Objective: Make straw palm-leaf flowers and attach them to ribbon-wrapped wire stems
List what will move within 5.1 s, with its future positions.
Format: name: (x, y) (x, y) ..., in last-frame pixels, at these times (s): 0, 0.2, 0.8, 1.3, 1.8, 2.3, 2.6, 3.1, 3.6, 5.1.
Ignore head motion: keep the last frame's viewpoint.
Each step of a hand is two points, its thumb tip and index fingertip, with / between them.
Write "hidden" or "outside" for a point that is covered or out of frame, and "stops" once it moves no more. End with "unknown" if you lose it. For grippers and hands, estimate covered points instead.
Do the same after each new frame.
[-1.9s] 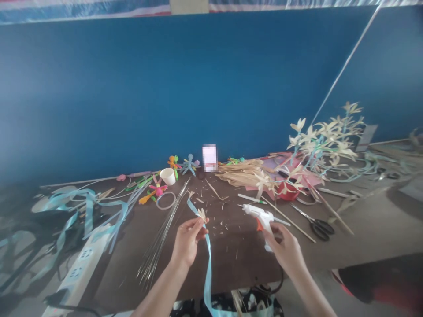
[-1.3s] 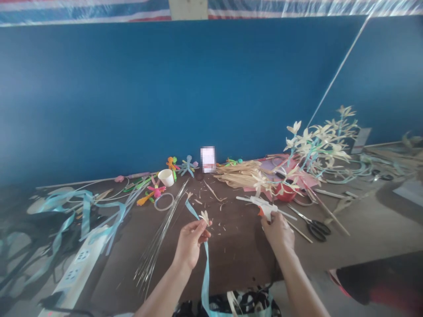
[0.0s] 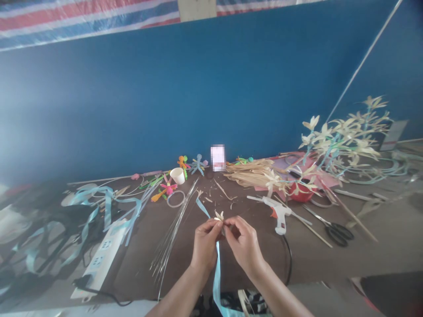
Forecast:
small straw flower: (219, 217) (219, 217) (220, 221) (217, 222) (197, 215) (209, 217) (212, 215) (219, 219) (218, 219) (203, 214)
left hand: (223, 224)/(225, 226) (223, 225)/(226, 228) (224, 228)/(226, 226) (221, 227)/(223, 229) (200, 220)/(202, 219) (211, 222)/(213, 221) (214, 220)/(217, 220) (220, 225)/(221, 225) (220, 225)/(219, 224) (205, 219)/(206, 219)
right hand: (229, 226)/(226, 227) (229, 227)/(226, 229) (228, 227)/(225, 229) (226, 228)/(222, 230) (244, 216)/(241, 217) (232, 208)/(232, 209) (228, 218)/(231, 220) (232, 223)/(232, 221) (231, 221)/(230, 220) (249, 222)/(243, 222)

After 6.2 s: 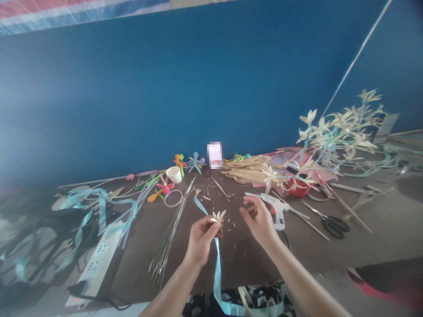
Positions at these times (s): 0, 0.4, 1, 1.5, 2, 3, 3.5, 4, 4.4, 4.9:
white hot glue gun: (277, 206) (277, 206) (277, 206) (277, 206) (277, 206) (277, 205) (279, 206) (246, 214) stops
small straw flower: (218, 218) (221, 221) (219, 219) (220, 216) (219, 216) (209, 213) stops
right hand: (243, 209)/(242, 200) (227, 220)/(226, 222) (227, 218)/(228, 224) (226, 221)/(225, 224) (228, 225)/(225, 224) (275, 211)/(286, 212) (280, 217)/(281, 215) (256, 232)/(256, 219) (256, 230)/(257, 217) (259, 232)/(259, 218)

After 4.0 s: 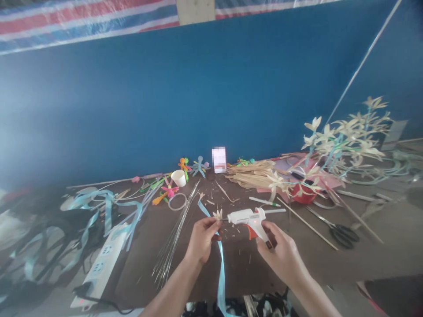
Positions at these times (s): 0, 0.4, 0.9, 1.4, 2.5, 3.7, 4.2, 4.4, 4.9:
white hot glue gun: (251, 219) (252, 217) (253, 219) (251, 219) (278, 217) (284, 214) stops
small straw flower: (218, 216) (217, 215) (217, 217) (216, 217) (216, 217) (221, 222) (203, 232) (204, 230) (210, 224)
straw petal piece: (211, 203) (211, 203) (211, 203) (211, 203) (211, 203) (211, 203) (211, 203) (214, 204) (221, 208)
left hand: (221, 223)/(221, 223) (220, 223)/(221, 224) (219, 222)/(221, 224) (218, 224)/(219, 224) (218, 223)/(220, 224) (223, 230)/(223, 230) (206, 239)/(209, 240) (206, 237)/(209, 239) (213, 231)/(215, 231)
right hand: (262, 238)/(261, 225) (262, 236)/(262, 222) (265, 238)/(264, 224) (264, 238)/(262, 224) (283, 233)/(285, 225) (242, 234)/(237, 233) (215, 203)/(213, 202) (210, 202)/(206, 199) (221, 203)/(219, 204)

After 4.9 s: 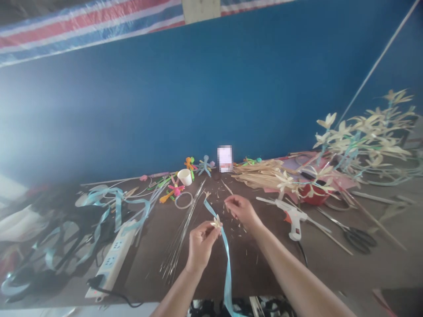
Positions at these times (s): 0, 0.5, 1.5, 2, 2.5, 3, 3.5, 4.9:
small straw flower: (217, 223) (228, 216) (231, 219) (232, 220) (233, 224) (234, 228) (234, 225) (228, 204)
straw petal piece: (228, 207) (238, 213) (237, 217) hidden hidden hidden hidden hidden
left hand: (220, 230)/(221, 230) (232, 222)/(233, 222) (236, 226)/(235, 228) (236, 227)/(236, 227) (236, 230)/(238, 229) (235, 233)/(238, 232) (237, 234)/(239, 232) (229, 209)/(231, 206)
right hand: (228, 202)/(225, 203) (246, 217)/(243, 218) (244, 223)/(242, 223) (242, 227)/(240, 227) (243, 233)/(238, 232) (244, 235)/(238, 234) (244, 237)/(240, 235) (236, 199)/(233, 200)

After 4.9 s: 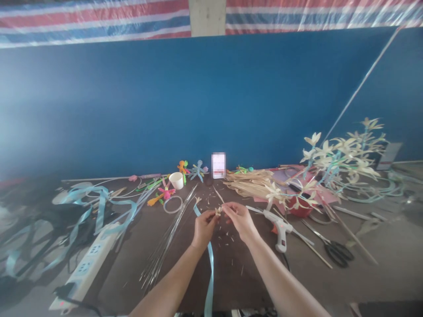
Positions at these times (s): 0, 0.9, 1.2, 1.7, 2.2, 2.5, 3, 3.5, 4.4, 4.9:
white hot glue gun: (279, 225) (279, 225) (279, 225) (279, 225) (279, 225) (278, 225) (281, 227) (248, 220) (240, 212) (246, 217)
small straw flower: (218, 211) (218, 212) (218, 212) (220, 213) (220, 214) (209, 213) (205, 217) (203, 222) (199, 220) (201, 214)
left hand: (218, 216)/(221, 213) (219, 216)/(221, 214) (218, 216)/(220, 214) (219, 218)/(221, 213) (220, 219)/(222, 216) (211, 219)/(212, 216) (207, 223)/(208, 221) (204, 227)/(206, 227) (201, 224)/(203, 224) unknown
right hand: (226, 207)/(223, 207) (224, 214)/(222, 217) (224, 214)/(221, 218) (223, 218)/(222, 215) (228, 220)/(227, 218) (276, 230)/(288, 231) (281, 238)/(287, 238) (251, 228)/(248, 230) (245, 220)/(242, 220) (253, 229)/(248, 226)

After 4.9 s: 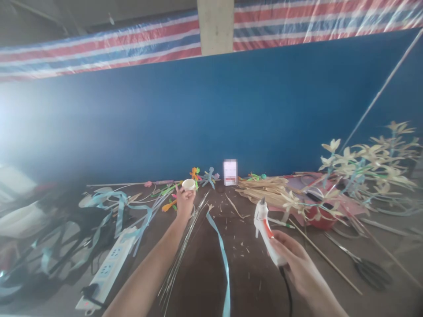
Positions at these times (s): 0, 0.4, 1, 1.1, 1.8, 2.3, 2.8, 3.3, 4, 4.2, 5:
white hot glue gun: (264, 226) (265, 227) (271, 229) (280, 224) (298, 237) (302, 240) (313, 235) (317, 238) (298, 233) (301, 236) (304, 237)
small straw flower: (216, 221) (217, 216) (219, 208) (231, 218) (291, 263) (290, 273) (292, 273) stops
white paper cup: (189, 186) (188, 186) (214, 194) (228, 203) (283, 238) (285, 239) (288, 241) stops
right hand: (272, 240)/(266, 236) (273, 242)/(267, 238) (279, 242)/(274, 235) (289, 243)/(283, 233) (304, 248)/(298, 246) (304, 250)/(298, 247) (321, 252)/(310, 240) (324, 256)/(318, 242) (309, 253)/(307, 243) (312, 255)/(310, 248) (316, 259)/(315, 248)

